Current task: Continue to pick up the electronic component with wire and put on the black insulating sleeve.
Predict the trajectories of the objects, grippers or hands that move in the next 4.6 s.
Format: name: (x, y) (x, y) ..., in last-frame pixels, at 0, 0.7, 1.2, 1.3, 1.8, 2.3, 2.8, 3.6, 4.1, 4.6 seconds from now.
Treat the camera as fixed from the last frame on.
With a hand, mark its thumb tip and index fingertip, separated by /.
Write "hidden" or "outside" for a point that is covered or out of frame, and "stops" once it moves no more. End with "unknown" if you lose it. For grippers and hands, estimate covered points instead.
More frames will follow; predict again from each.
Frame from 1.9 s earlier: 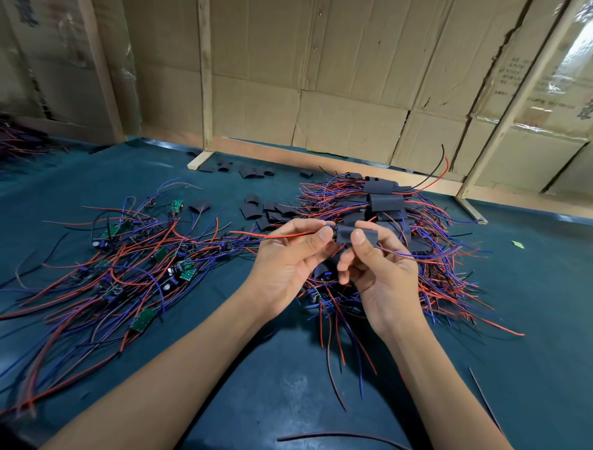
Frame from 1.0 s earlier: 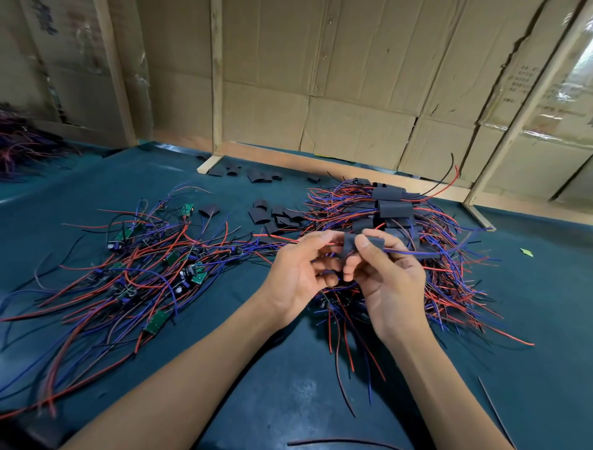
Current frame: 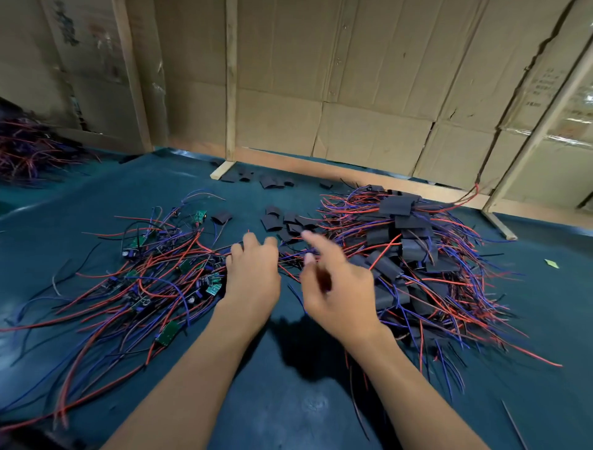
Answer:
small circuit board with wires: hidden hidden hidden hidden hidden (337, 224) (373, 224) (432, 253) (451, 257) hidden
left hand: (264, 268)/(267, 245) (281, 265)/(272, 243) (313, 221)/(309, 199) (317, 234)/(317, 213) (323, 239)/(342, 223) (319, 233)/(324, 218) (330, 238)/(332, 229) (353, 256)/(358, 254) (282, 233)/(287, 223) (294, 263)/(293, 242)
right hand: (315, 251)/(314, 225) (316, 272)/(307, 262) (322, 269)/(314, 254) (321, 268)/(314, 255) (340, 238)/(329, 236) (343, 235)/(342, 231) (354, 220)/(353, 206) (396, 235)/(381, 223) (384, 240)/(378, 248) (402, 232)/(395, 235)

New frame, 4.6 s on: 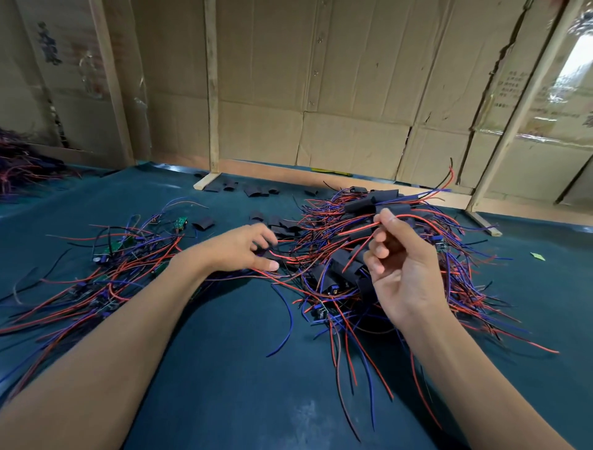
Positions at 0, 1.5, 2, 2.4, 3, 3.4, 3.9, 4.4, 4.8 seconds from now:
small circuit board with wires: hidden (430, 243) (431, 246) (430, 246) (427, 245) (426, 245) (423, 243) (418, 243) (416, 244)
black insulating sleeve: hidden hidden hidden hidden hidden hidden hidden (268, 228) (283, 188)
left hand: (277, 264)/(276, 243) (252, 238)/(267, 238) (294, 264)/(300, 252) (286, 248)/(285, 220) (274, 250)/(277, 236) (261, 237)/(263, 236) (271, 216)/(258, 211) (283, 239)/(280, 233) (286, 192)/(287, 195)
right hand: (381, 216)/(374, 220) (371, 219)/(368, 226) (369, 220)/(364, 227) (368, 220)/(363, 227) (366, 222)/(361, 228) (366, 221)/(361, 228) (364, 223)/(357, 229) (359, 224)/(353, 229) (357, 225)/(352, 232)

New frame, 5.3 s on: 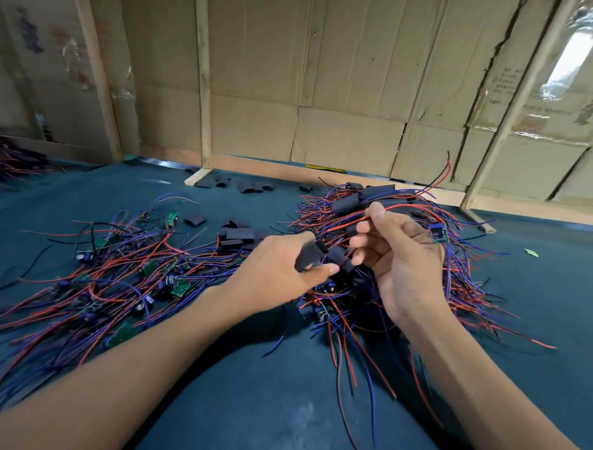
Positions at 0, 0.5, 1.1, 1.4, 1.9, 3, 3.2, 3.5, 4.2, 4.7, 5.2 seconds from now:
small circuit board with wires: (437, 233) (424, 235) (375, 224) (347, 230) (324, 240) hidden hidden hidden hidden hidden hidden
black insulating sleeve: (309, 255) (313, 255) (296, 244) (297, 241) (309, 242) (340, 226) (381, 206) (406, 200) (400, 218) stops
small green circuit board with wires: hidden hidden hidden hidden hidden hidden hidden hidden hidden (239, 186) (290, 190)
left hand: (335, 263)/(311, 263) (341, 255)/(312, 258) (317, 236)/(287, 256) (313, 238)/(288, 242) (309, 241)/(293, 239) (320, 251)/(319, 210) (318, 233)/(310, 212) (302, 231)/(294, 198) (201, 287)/(206, 265) (251, 176)/(248, 170) (287, 188)/(290, 183)
right hand: (372, 209)/(369, 222) (350, 225)/(352, 241) (374, 216)/(367, 210) (350, 221)/(344, 228) (335, 242)/(324, 242) (350, 228)/(354, 223) (393, 209)/(395, 209) (423, 212)/(428, 210) (363, 219)/(385, 274) (333, 240)/(349, 282) (359, 224)/(348, 228)

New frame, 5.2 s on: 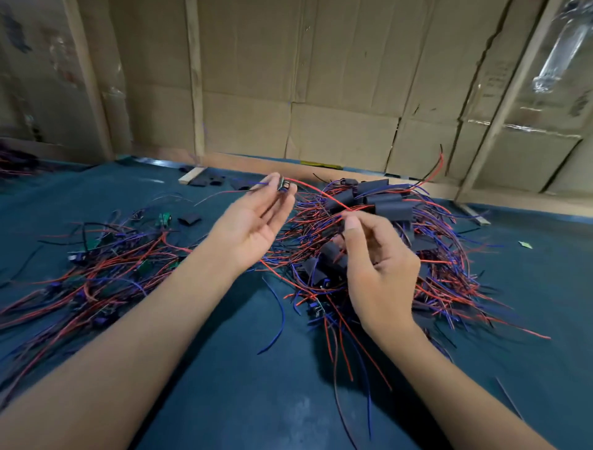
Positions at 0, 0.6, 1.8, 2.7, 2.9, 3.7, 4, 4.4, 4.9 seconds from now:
small green circuit board with wires: (284, 186) (322, 218) (433, 242) (431, 242) (429, 241) (465, 239) (451, 246) (441, 242) (398, 211)
black insulating sleeve: (236, 230) (236, 230) (236, 230) (256, 240) (260, 233) (325, 225) (324, 230) (315, 235) (283, 220)
left hand: (281, 184)/(284, 179) (312, 205)/(319, 202) (323, 223)/(331, 219) (257, 242)/(252, 236) (261, 235)/(256, 209) (325, 245)/(328, 209) (323, 240)/(327, 213) (320, 234)/(320, 232) (291, 219)/(289, 217)
right hand: (353, 219)/(342, 223) (306, 235)/(320, 213) (351, 216)/(338, 219) (343, 227)/(343, 226) (338, 230)/(349, 225) (359, 217)/(370, 211) (346, 225)/(350, 223) (343, 230)/(336, 225) (402, 198)/(380, 198)

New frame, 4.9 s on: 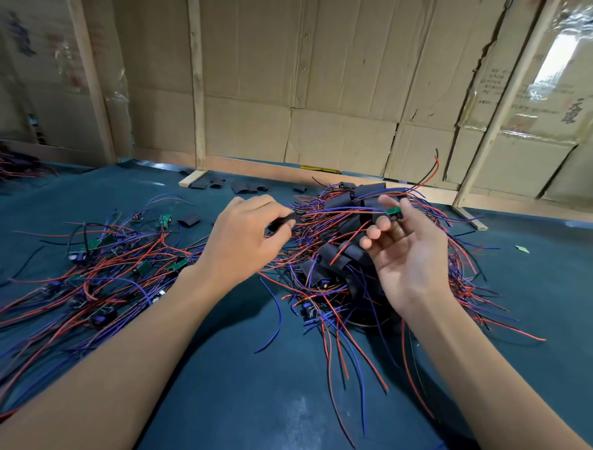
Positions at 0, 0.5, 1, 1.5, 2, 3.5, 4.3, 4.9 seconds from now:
small green circuit board with wires: (394, 212) (342, 223) (341, 224) hidden hidden hidden hidden hidden
black insulating sleeve: (282, 222) (316, 226) (321, 226) (330, 225) (316, 152) (374, 186) stops
left hand: (288, 220)/(286, 219) (318, 234)/(317, 207) (320, 234)/(324, 205) (326, 236)/(329, 204) (321, 162)/(315, 138) unknown
right hand: (398, 200)/(376, 200) (350, 215)/(353, 213) (349, 215)/(349, 228) (344, 219)/(345, 230) (297, 254)/(316, 270) unknown

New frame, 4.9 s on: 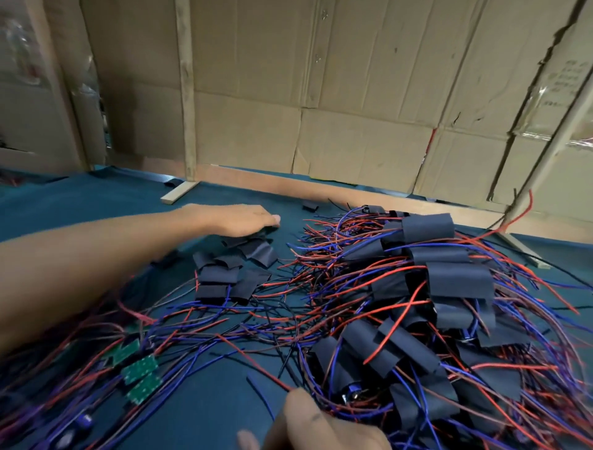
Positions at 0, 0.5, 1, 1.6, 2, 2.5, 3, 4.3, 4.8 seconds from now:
small circuit board with blue and dark wires: hidden hidden (95, 260) (93, 193) (85, 112) (174, 37) (307, 297) (423, 300) (457, 313)

